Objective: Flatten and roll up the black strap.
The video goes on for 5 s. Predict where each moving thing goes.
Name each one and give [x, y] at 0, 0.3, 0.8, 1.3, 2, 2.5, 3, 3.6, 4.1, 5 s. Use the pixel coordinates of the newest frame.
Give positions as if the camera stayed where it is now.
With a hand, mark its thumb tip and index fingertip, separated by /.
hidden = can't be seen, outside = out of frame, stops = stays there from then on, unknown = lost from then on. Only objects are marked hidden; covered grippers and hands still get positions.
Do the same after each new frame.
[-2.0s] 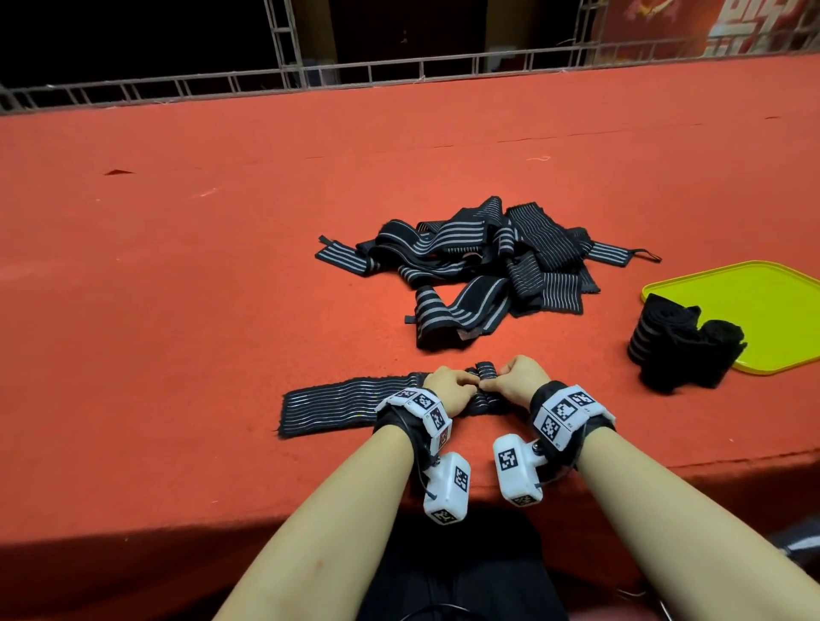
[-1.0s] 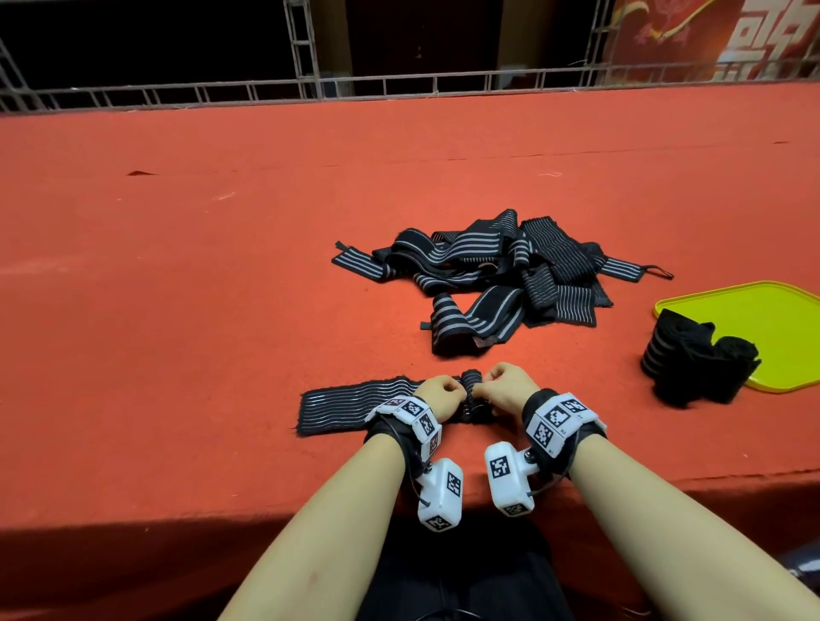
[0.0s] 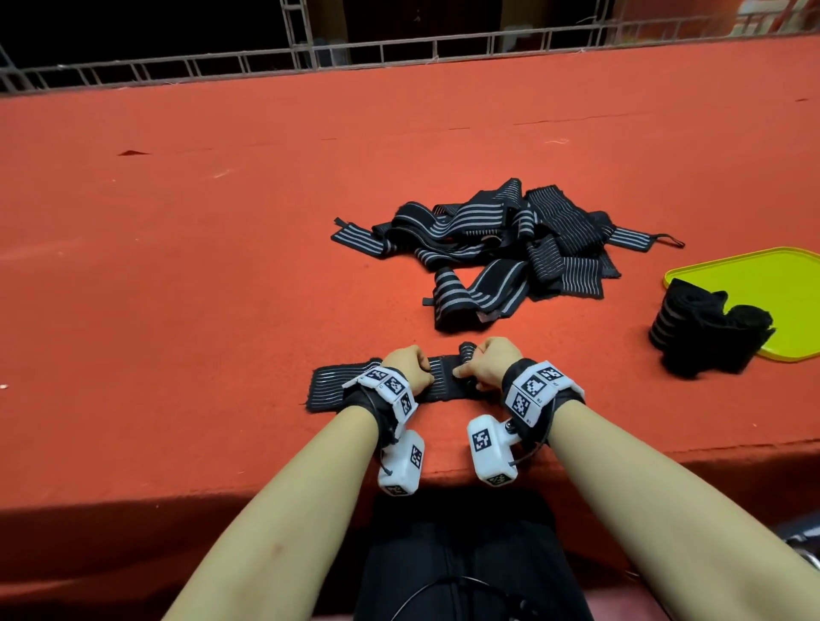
black strap with thin stripes: [438, 380] [437, 379] [410, 381] [400, 380] [418, 380] stops
left hand: [427, 376]/[428, 368] [423, 380]/[422, 369] [385, 380]/[371, 362] [371, 379]/[348, 364] [408, 391]/[409, 377] [407, 390]/[403, 378] [420, 376]/[410, 380] [424, 369]/[414, 384] [419, 367]/[405, 381] [409, 373]/[407, 371]
right hand: [455, 373]/[474, 364] [453, 371]/[475, 374] [442, 371]/[467, 358] [430, 370]/[448, 346] [434, 375]/[460, 345] [440, 368]/[458, 353] [438, 370]/[445, 372] [412, 373]/[435, 360] [433, 373]/[435, 361] [415, 369]/[435, 362]

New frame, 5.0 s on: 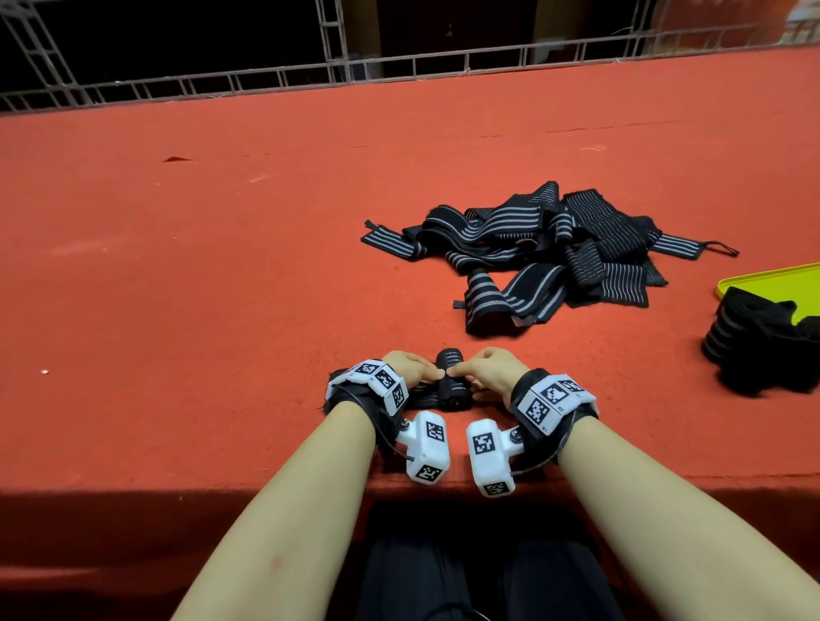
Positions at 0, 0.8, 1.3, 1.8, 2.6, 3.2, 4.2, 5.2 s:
black strap with thin stripes: [451, 382] [422, 383] [400, 383] [386, 384] [342, 385] [320, 386] [614, 332] [810, 367]
left hand: [440, 376]/[436, 374] [415, 374]/[409, 370] [397, 371]/[387, 371] [383, 369]/[372, 379] [345, 371]/[326, 375] [321, 369]/[312, 379] [643, 334]/[627, 316] [718, 356]/[713, 350]
right hand: [447, 371]/[467, 365] [416, 381]/[432, 375] [422, 387]/[425, 380] [390, 369]/[397, 367] [349, 382]/[359, 381] [311, 380]/[322, 379] [588, 351]/[608, 328] [772, 374]/outside

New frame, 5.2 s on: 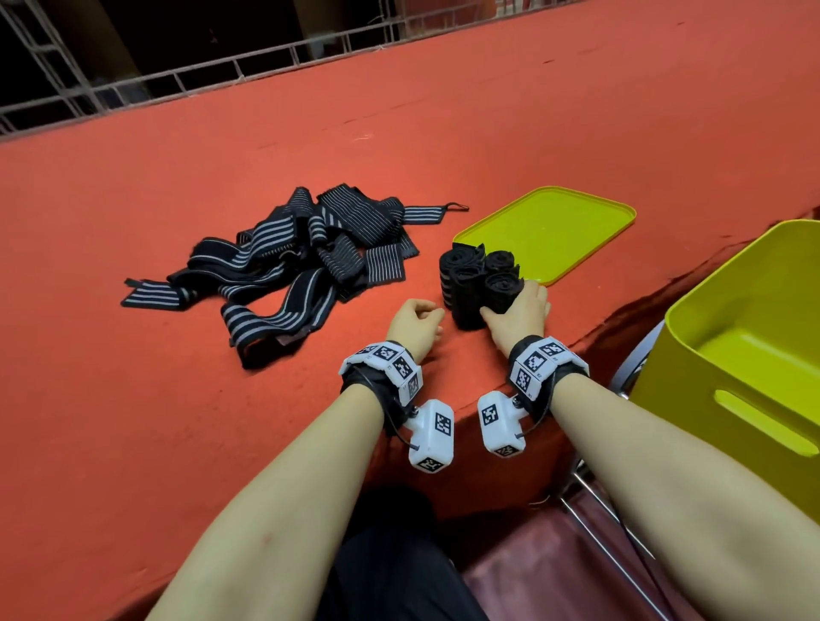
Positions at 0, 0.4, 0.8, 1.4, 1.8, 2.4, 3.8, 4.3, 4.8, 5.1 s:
black strap with wide gray stripes: [282, 320] [282, 320] [282, 320] [269, 317] [272, 316] [249, 321] [201, 350] [222, 382] [242, 411] [229, 418]
left hand: [438, 310]/[435, 306] [446, 320]/[447, 317] [386, 313]/[388, 308] [249, 343]/[250, 345] [238, 332]/[250, 339] [204, 339]/[217, 356] [54, 392]/[72, 401] unknown
right hand: [484, 307]/[515, 290] [480, 311]/[529, 278] [438, 256]/[463, 225] [283, 335]/[280, 340] [266, 361]/[271, 353] [265, 367]/[261, 352] [311, 292]/[299, 301] unknown

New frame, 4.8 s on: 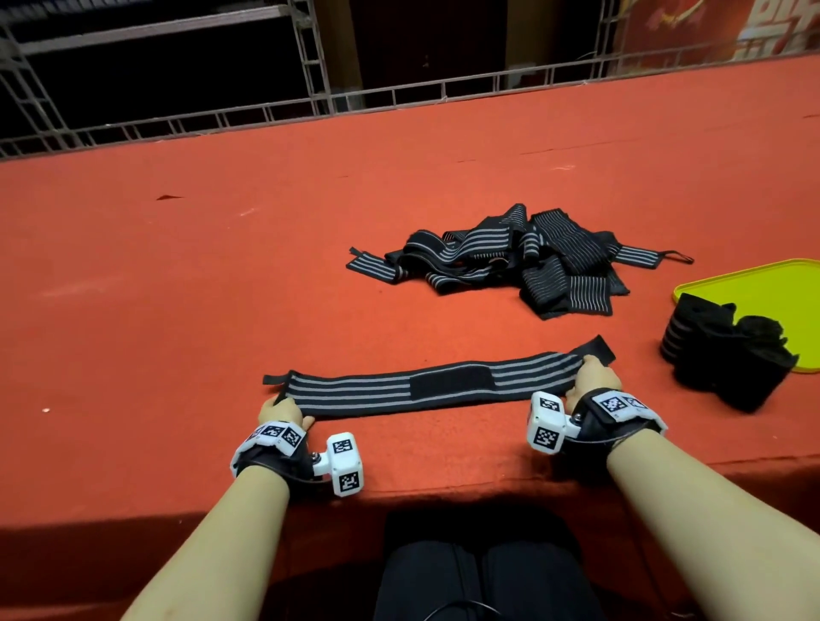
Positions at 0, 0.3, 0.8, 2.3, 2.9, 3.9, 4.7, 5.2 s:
black strap with wide gray stripes: [461, 246] [461, 246] [461, 246] [461, 246] [464, 249] [443, 285] [423, 317] [416, 313]
left hand: [288, 400]/[286, 400] [282, 393]/[268, 389] [397, 318]/[402, 319] [409, 335]/[417, 332] [408, 334]/[417, 332] [431, 284]/[448, 295] [408, 342]/[408, 344] [408, 295]/[399, 313]
right hand: [583, 364]/[576, 365] [597, 357]/[601, 349] [559, 312]/[564, 310] [469, 240]/[477, 244] [474, 268]/[479, 233] [434, 278]/[443, 282] [425, 310]/[415, 314] [439, 298]/[431, 304]

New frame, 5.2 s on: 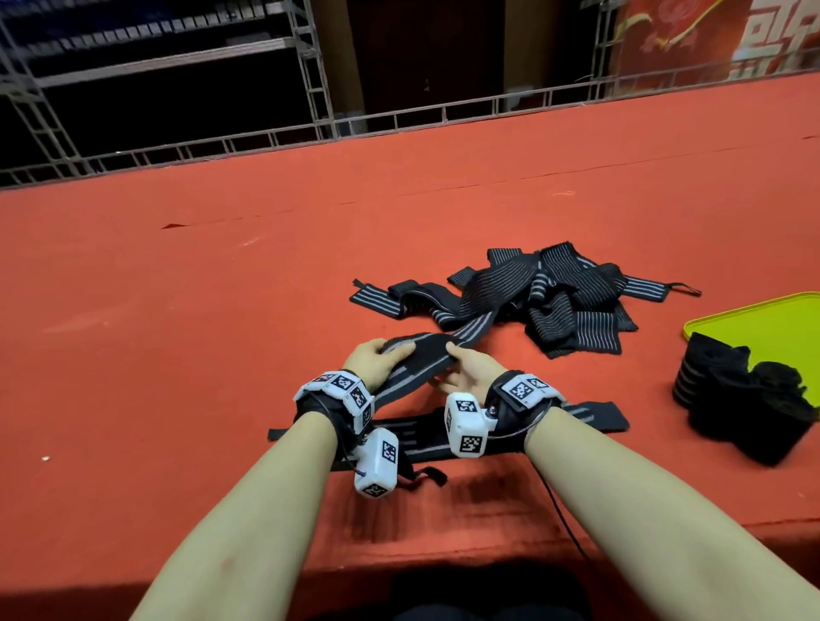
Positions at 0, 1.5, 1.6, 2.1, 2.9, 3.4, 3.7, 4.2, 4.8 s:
black strap with wide gray stripes: [420, 359] [426, 328] [420, 329] [405, 328] [407, 348] [447, 343] [454, 381] [461, 422] [458, 423]
crumpled black pinstriped strap: [502, 280] [514, 244] [498, 253] [497, 269] stops
left hand: [411, 342]/[403, 358] [406, 332]/[406, 331] [405, 328]/[405, 326] [412, 313]/[415, 309] [383, 359]/[371, 361] [373, 347]/[338, 361] [340, 386]/[331, 391] [336, 423]/[336, 419] [300, 446]/[296, 444]
right hand: [443, 343]/[435, 348] [504, 252]/[514, 257] [474, 269]/[492, 271] [421, 339]/[407, 289] [500, 302]/[501, 301] [595, 285]/[602, 291] [617, 353]/[612, 349] [615, 400]/[610, 404] [606, 403]/[616, 410]

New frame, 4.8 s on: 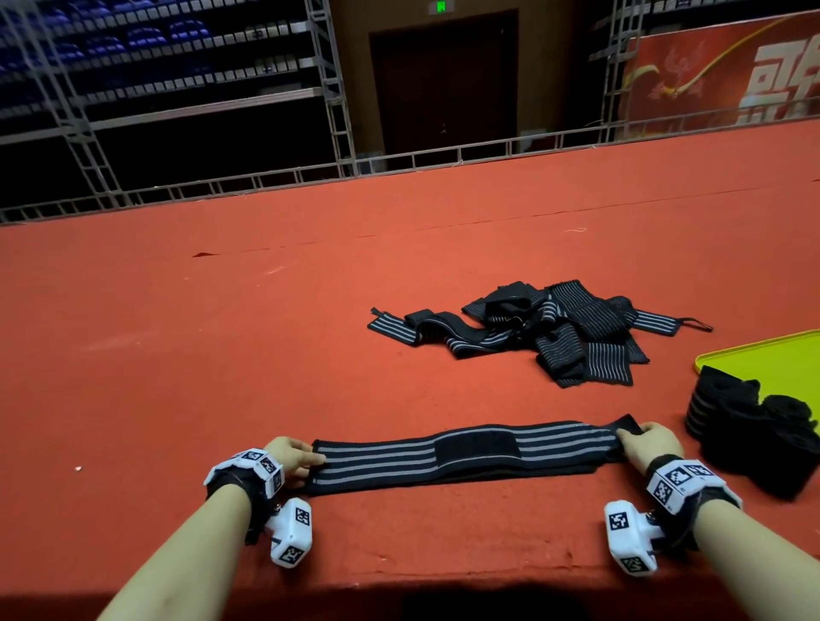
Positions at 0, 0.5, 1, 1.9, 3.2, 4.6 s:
left hand: [318, 465]/[314, 463] [306, 453]/[300, 456] [295, 488]/[293, 486] [292, 469]/[292, 473] [462, 451]/[465, 441] [467, 462]/[465, 446]

